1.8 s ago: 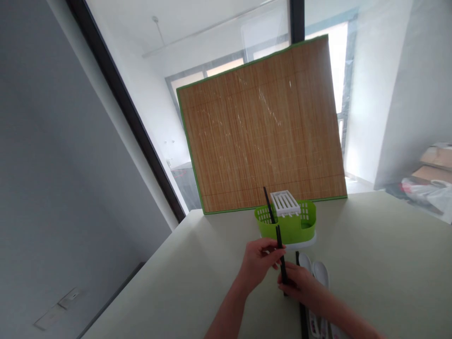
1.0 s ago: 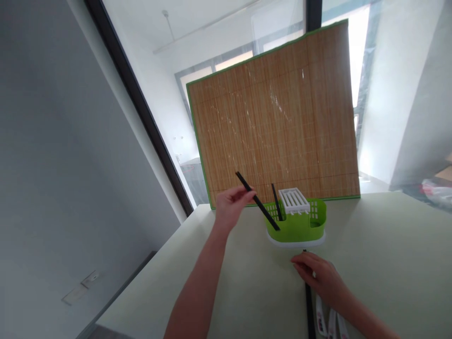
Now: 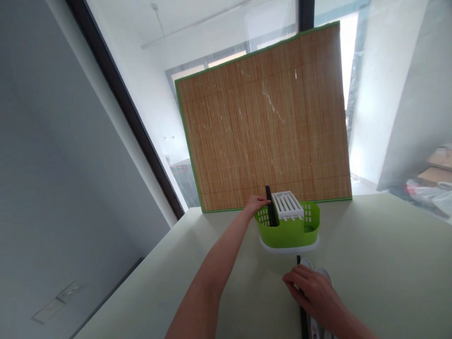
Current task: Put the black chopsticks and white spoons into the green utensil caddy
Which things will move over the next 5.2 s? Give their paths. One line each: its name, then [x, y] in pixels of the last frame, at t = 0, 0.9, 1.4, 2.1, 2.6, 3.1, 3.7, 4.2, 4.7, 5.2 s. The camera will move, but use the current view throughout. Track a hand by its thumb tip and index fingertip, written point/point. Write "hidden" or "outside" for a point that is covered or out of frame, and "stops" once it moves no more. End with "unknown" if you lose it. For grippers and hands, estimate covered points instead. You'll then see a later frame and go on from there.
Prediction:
black chopsticks: [303, 312] [302, 315] [265, 282] [284, 270] [273, 263] [257, 198] [266, 206] [268, 207] hidden hidden
left hand: [273, 200]/[269, 202] [307, 306]/[294, 294] [261, 290]/[260, 283] [285, 276]/[287, 272] [273, 256]/[275, 252] [258, 188]/[256, 189] [270, 202]/[266, 205] [271, 202]/[266, 207] [247, 202]/[246, 200] [269, 244]/[271, 238]
right hand: [289, 282]/[285, 287] [311, 253]/[307, 246] [296, 272]/[290, 269] [287, 293]/[285, 296] [287, 292]/[283, 290] [290, 283]/[283, 284] [290, 288]/[284, 291] [293, 279]/[286, 280] [316, 255]/[311, 255] [305, 257]/[307, 261]

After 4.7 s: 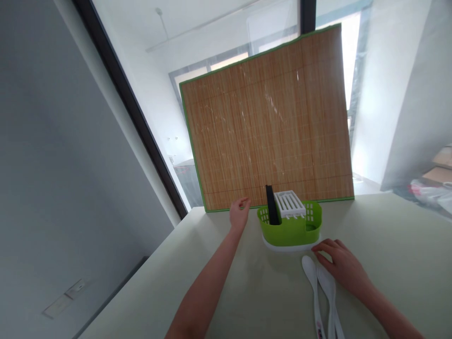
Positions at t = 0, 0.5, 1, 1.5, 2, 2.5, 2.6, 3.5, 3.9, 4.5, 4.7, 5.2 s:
white spoon: [314, 290] [314, 290] [310, 293] [285, 245] [264, 204] [264, 210] stops
white spoon: [333, 306] [333, 306] [333, 306] [333, 306] [333, 306] [333, 306] [333, 306] [333, 306] [333, 306] [324, 314] [316, 300] [267, 198]
white spoon: [331, 302] [331, 302] [331, 302] [331, 302] [331, 302] [331, 302] [331, 302] [331, 302] [324, 315] [322, 319] [329, 311] [337, 307]
left hand: [250, 202]/[248, 200] [271, 242]/[273, 236] [298, 254]/[298, 252] [266, 214]/[267, 217] [258, 189]/[255, 190] [263, 202]/[259, 205] [263, 202]/[260, 204] [306, 268]/[303, 253] [304, 265]/[304, 260] [299, 259]/[297, 262] [289, 251]/[290, 257] [255, 183]/[253, 183]
right hand: [318, 253]/[313, 253] [307, 255]/[309, 259] [302, 254]/[299, 254] [316, 245]/[312, 240] [321, 246]/[316, 243] [319, 249]/[313, 248] [318, 250]/[314, 249] [318, 264]/[318, 269] [306, 259]/[302, 256] [302, 259]/[300, 268] [308, 252]/[303, 258] [310, 251]/[304, 255]

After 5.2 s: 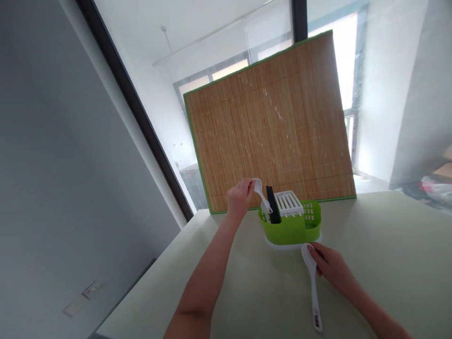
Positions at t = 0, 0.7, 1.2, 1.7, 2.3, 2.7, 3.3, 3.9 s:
white spoon: [263, 197] [266, 211] [265, 210] hidden hidden hidden hidden hidden
white spoon: [314, 282] [312, 287] [311, 285] [273, 223] [266, 209] [267, 211] [264, 211] hidden
left hand: [254, 184]/[253, 184] [263, 203]/[261, 197] [301, 258]/[303, 253] [263, 209]/[263, 212] [258, 201]/[257, 204] [261, 203]/[259, 207] [261, 210]/[257, 216] [310, 308]/[305, 305]
right hand: [310, 247]/[304, 252] [307, 250]/[302, 254] [305, 251]/[298, 248] [309, 249]/[302, 241] [303, 256]/[297, 248] [302, 257]/[297, 251] [302, 258]/[297, 255] [291, 228]/[311, 214]

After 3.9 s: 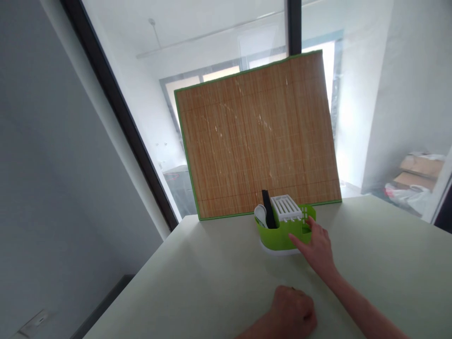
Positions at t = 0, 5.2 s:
green utensil caddy: [286, 230] [382, 208]
left hand: [312, 318]/[307, 315] [362, 209]/[353, 207]

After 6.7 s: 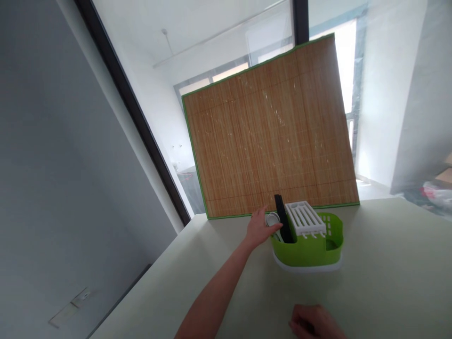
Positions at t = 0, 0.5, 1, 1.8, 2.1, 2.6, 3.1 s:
bunch of white spoons: [274, 225] [283, 227] [283, 229] [201, 257] [184, 285] [187, 290] [181, 307]
left hand: [281, 225]/[269, 206] [290, 229]/[285, 214] [291, 231]/[286, 226] [211, 236]/[206, 234] [197, 264]/[194, 267] [191, 262]/[186, 258] [268, 207]/[264, 205]

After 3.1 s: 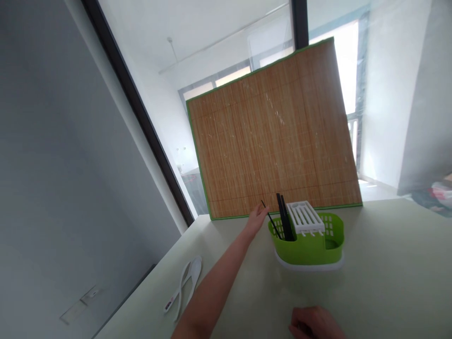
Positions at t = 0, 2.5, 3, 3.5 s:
bunch of black chopsticks: [285, 218] [185, 284] [184, 288] [184, 284]
left hand: [269, 207]/[266, 205] [195, 260]/[195, 264] [195, 276]/[192, 286] [196, 266]/[190, 268]

